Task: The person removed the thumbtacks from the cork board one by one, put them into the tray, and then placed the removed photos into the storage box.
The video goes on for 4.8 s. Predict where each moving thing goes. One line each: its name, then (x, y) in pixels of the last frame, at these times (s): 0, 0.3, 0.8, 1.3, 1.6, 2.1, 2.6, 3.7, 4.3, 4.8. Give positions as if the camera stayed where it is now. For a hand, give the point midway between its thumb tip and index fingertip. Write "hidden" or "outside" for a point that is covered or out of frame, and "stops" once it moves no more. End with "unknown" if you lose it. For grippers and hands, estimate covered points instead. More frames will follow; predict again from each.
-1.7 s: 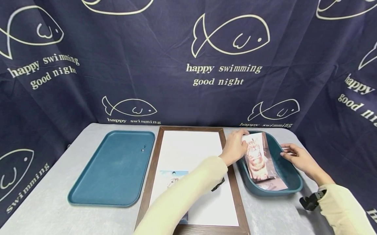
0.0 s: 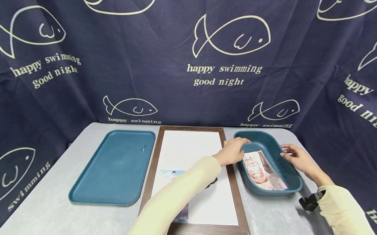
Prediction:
left hand: (251, 147) (248, 145) (237, 146) (225, 148) (218, 150) (206, 151) (198, 155) (182, 164) (180, 171) (179, 173)
right hand: (285, 151) (285, 151) (285, 151) (288, 147) (287, 144) (272, 143) (253, 147) (217, 163) (202, 175) (193, 186)

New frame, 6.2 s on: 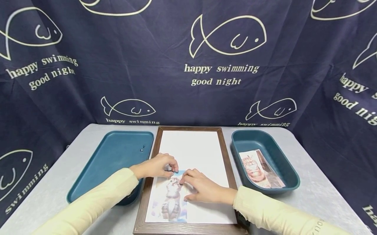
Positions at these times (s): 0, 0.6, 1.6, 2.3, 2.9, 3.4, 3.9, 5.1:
small metal thumbtack: (174, 172) (174, 172) (174, 172) (175, 172) (174, 171) (170, 166) (159, 158) (143, 155)
left hand: (178, 174) (178, 174) (178, 174) (178, 174) (178, 172) (173, 167) (163, 159) (145, 156)

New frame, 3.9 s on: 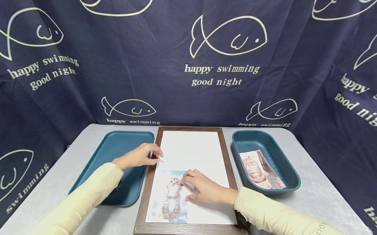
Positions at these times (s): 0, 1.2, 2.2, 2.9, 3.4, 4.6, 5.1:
small metal thumbtack: (160, 159) (143, 155) stops
left hand: (163, 160) (145, 156) (148, 154) (160, 158) (166, 165) (169, 175) (169, 176)

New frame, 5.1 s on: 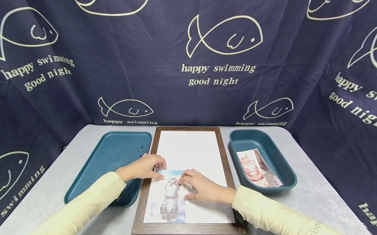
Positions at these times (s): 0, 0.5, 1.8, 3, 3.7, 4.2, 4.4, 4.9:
gray kitten photo with blue sky: (168, 195) (167, 195) (167, 195) (167, 194) (167, 193) (167, 192) (167, 191) (169, 186)
left hand: (167, 175) (166, 175) (167, 175) (167, 173) (166, 170) (167, 168) (167, 167) (169, 162)
right hand: (184, 193) (187, 186) (220, 160) (267, 146) (282, 147) (284, 150) stops

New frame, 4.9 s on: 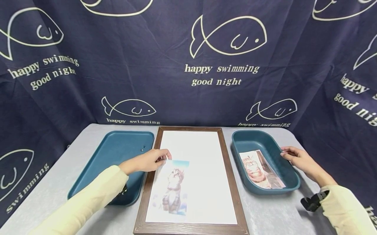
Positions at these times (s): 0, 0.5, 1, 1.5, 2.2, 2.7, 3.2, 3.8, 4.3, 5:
gray kitten photo with blue sky: (171, 186) (176, 180) (182, 174) (194, 165) (216, 155) (234, 152) (245, 148) (254, 147) (256, 152) (258, 164)
left hand: (171, 162) (175, 156) (181, 150) (190, 142) (210, 133) (225, 130) (234, 127) (241, 126) (246, 131) (250, 145)

